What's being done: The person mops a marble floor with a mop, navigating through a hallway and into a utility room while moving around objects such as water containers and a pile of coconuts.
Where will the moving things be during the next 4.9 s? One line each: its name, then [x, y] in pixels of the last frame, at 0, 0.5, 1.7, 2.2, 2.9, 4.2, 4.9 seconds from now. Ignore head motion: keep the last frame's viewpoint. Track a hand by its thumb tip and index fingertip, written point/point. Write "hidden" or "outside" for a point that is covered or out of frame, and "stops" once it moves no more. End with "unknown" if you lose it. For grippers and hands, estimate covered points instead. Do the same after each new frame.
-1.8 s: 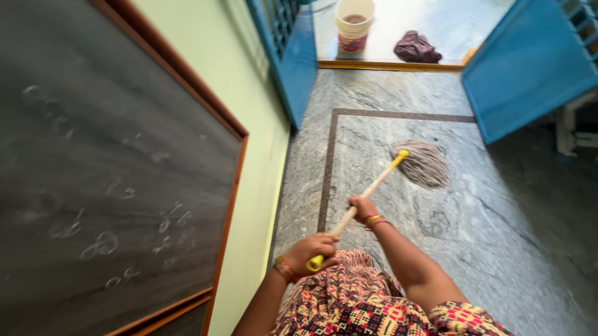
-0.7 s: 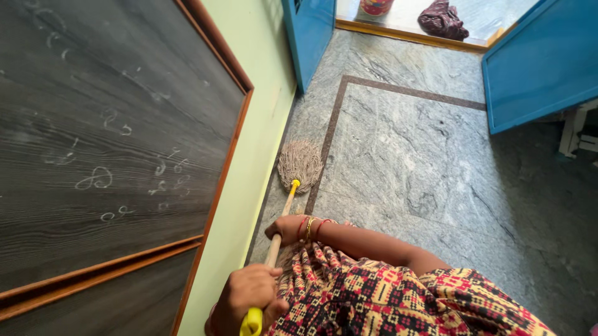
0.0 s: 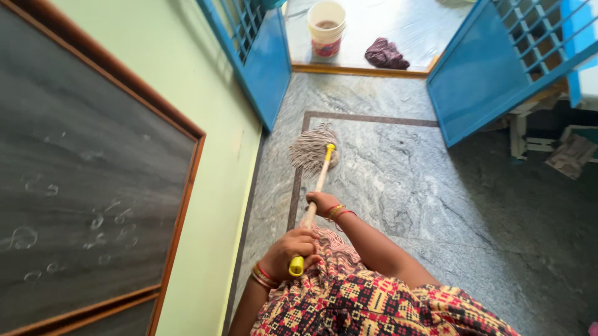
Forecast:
string mop with wooden handle and yellow ends: [324, 170] [409, 187] [247, 198] [343, 181] [473, 250] [325, 206] [480, 262]
left hand: [319, 256]/[309, 255] [355, 254]/[347, 248] [233, 290]/[209, 285] [332, 275]/[314, 269] [410, 310]/[399, 297] [332, 329]/[315, 325] outside
right hand: [303, 209]/[309, 204] [365, 209]/[371, 205] [237, 234]/[248, 229] [317, 205]/[324, 207] [414, 248]/[425, 253] [303, 243]/[308, 241] [427, 275]/[434, 279]

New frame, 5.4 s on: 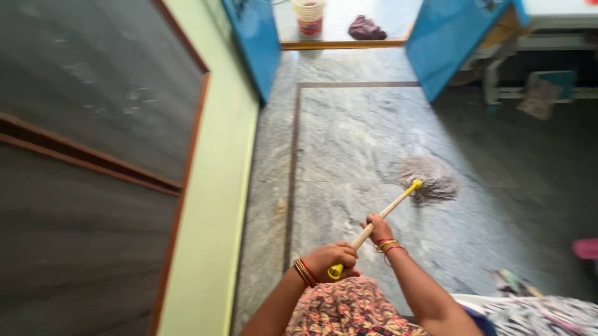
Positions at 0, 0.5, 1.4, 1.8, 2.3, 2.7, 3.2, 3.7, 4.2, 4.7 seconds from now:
string mop with wooden handle and yellow ends: [399, 200] [270, 185] [404, 214] [450, 243] [340, 199] [241, 213] [274, 215] [422, 263] [462, 296] [365, 199]
left hand: [357, 278]/[345, 270] [256, 289]/[243, 289] [395, 325]/[379, 315] [403, 325]/[392, 313] [298, 297]/[289, 290] outside outside outside outside [322, 302]/[307, 299]
right hand: [356, 220]/[365, 221] [256, 233]/[263, 229] [375, 247]/[381, 248] [403, 257]/[412, 261] [312, 233]/[317, 231] [234, 267]/[239, 262] [265, 262]/[267, 258] [368, 285]/[372, 287] [399, 289]/[404, 293] [315, 230]/[320, 230]

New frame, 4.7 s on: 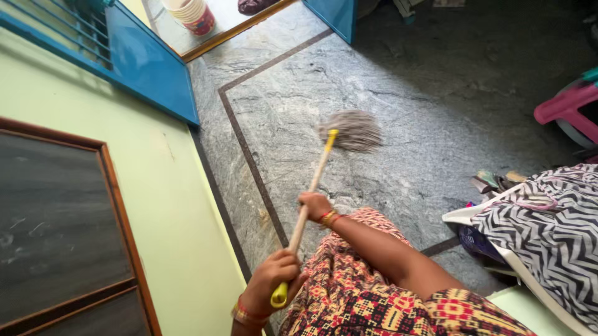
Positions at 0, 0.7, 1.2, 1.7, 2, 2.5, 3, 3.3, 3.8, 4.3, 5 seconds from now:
string mop with wooden handle and yellow ends: [324, 159] [420, 148] [526, 182] [400, 112] [335, 109] [382, 63] [425, 36] [435, 47] [497, 84] [399, 38] [442, 56]
left hand: [310, 276]/[294, 280] [416, 253]/[403, 242] [461, 238]/[459, 234] [378, 216]/[365, 213] [360, 205]/[342, 200] [400, 140]/[384, 138] [424, 136]/[413, 135] [456, 119]/[437, 118] [470, 119]/[450, 122] [408, 116]/[391, 119] [429, 126]/[410, 120]
right hand: [299, 208]/[303, 206] [375, 181]/[379, 183] [456, 195]/[466, 198] [349, 161]/[357, 160] [317, 162]/[322, 159] [364, 118]/[367, 115] [390, 100]/[395, 93] [402, 109]/[407, 107] [440, 120]/[447, 126] [365, 90]/[373, 90] [398, 112]/[406, 114]

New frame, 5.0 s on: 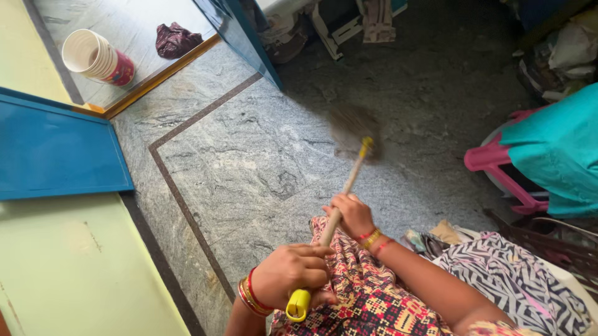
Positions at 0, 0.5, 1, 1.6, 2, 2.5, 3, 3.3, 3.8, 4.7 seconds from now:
string mop with wooden handle and yellow ends: [356, 169] [375, 155] [361, 122] [486, 110] [433, 49] [492, 92] [389, 87] [388, 95] [468, 143] [324, 172]
beige striped cloth: [377, 21] [377, 21] [377, 21] [377, 21] [377, 21] [377, 21] [377, 21] [356, 34] [370, 71] [370, 71]
left hand: [331, 300]/[314, 285] [321, 237]/[302, 242] [356, 240]/[345, 235] [436, 193]/[422, 189] [429, 147]/[415, 144] [449, 167]/[434, 161] [384, 168]/[372, 171] [393, 199]/[378, 195] [428, 232]/[414, 224] [318, 286]/[307, 291]
right hand: [324, 209]/[333, 209] [332, 179]/[338, 185] [326, 160]/[336, 161] [425, 134]/[430, 142] [393, 92]/[401, 88] [438, 120]/[443, 124] [354, 123]/[359, 123] [353, 144]/[356, 143] [417, 168]/[422, 172] [301, 214]/[301, 210]

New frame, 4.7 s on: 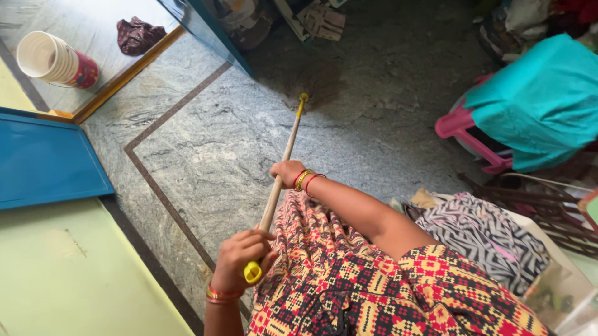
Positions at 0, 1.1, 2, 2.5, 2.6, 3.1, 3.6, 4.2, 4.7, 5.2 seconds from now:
string mop with wooden handle and yellow ends: [293, 133] [374, 210] [196, 128] [193, 77] [193, 82] [115, 170] [139, 148] [216, 134] [118, 237] outside
left hand: [277, 250]/[265, 256] [326, 294]/[322, 292] [201, 250]/[191, 254] [205, 190]/[194, 195] [201, 194]/[193, 198] [173, 265]/[163, 270] [174, 241]/[168, 249] [213, 233]/[209, 234] outside outside
right hand: [278, 184]/[278, 179] [345, 219]/[354, 218] [222, 169]/[230, 166] [216, 135]/[222, 130] [218, 137]/[224, 133] [178, 204]/[178, 202] [198, 184]/[196, 183] [232, 174]/[242, 170] [179, 277]/[179, 272] outside

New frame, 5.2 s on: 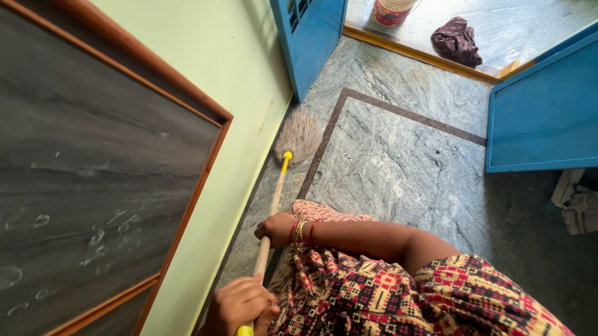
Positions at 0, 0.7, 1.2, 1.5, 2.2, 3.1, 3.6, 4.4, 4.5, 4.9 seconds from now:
string mop with wooden handle and yellow ends: [280, 184] [392, 117] [501, 163] [502, 193] [354, 99] [419, 90] [537, 200] [512, 294] [526, 276] [552, 166]
left hand: [277, 305]/[259, 310] [382, 243]/[369, 240] [446, 250]/[435, 238] [440, 239]/[430, 228] [301, 197]/[290, 197] [380, 179]/[365, 181] [472, 263]/[460, 252] [484, 277]/[472, 272] [492, 275]/[483, 268] [503, 250]/[494, 244]
right hand: [265, 245]/[267, 239] [354, 167]/[357, 162] [433, 186]/[441, 185] [435, 187]/[446, 194] [301, 149]/[310, 146] [360, 132]/[365, 131] [446, 198]/[451, 200] [454, 251]/[453, 261] [461, 242]/[460, 250] [469, 186]/[478, 187]

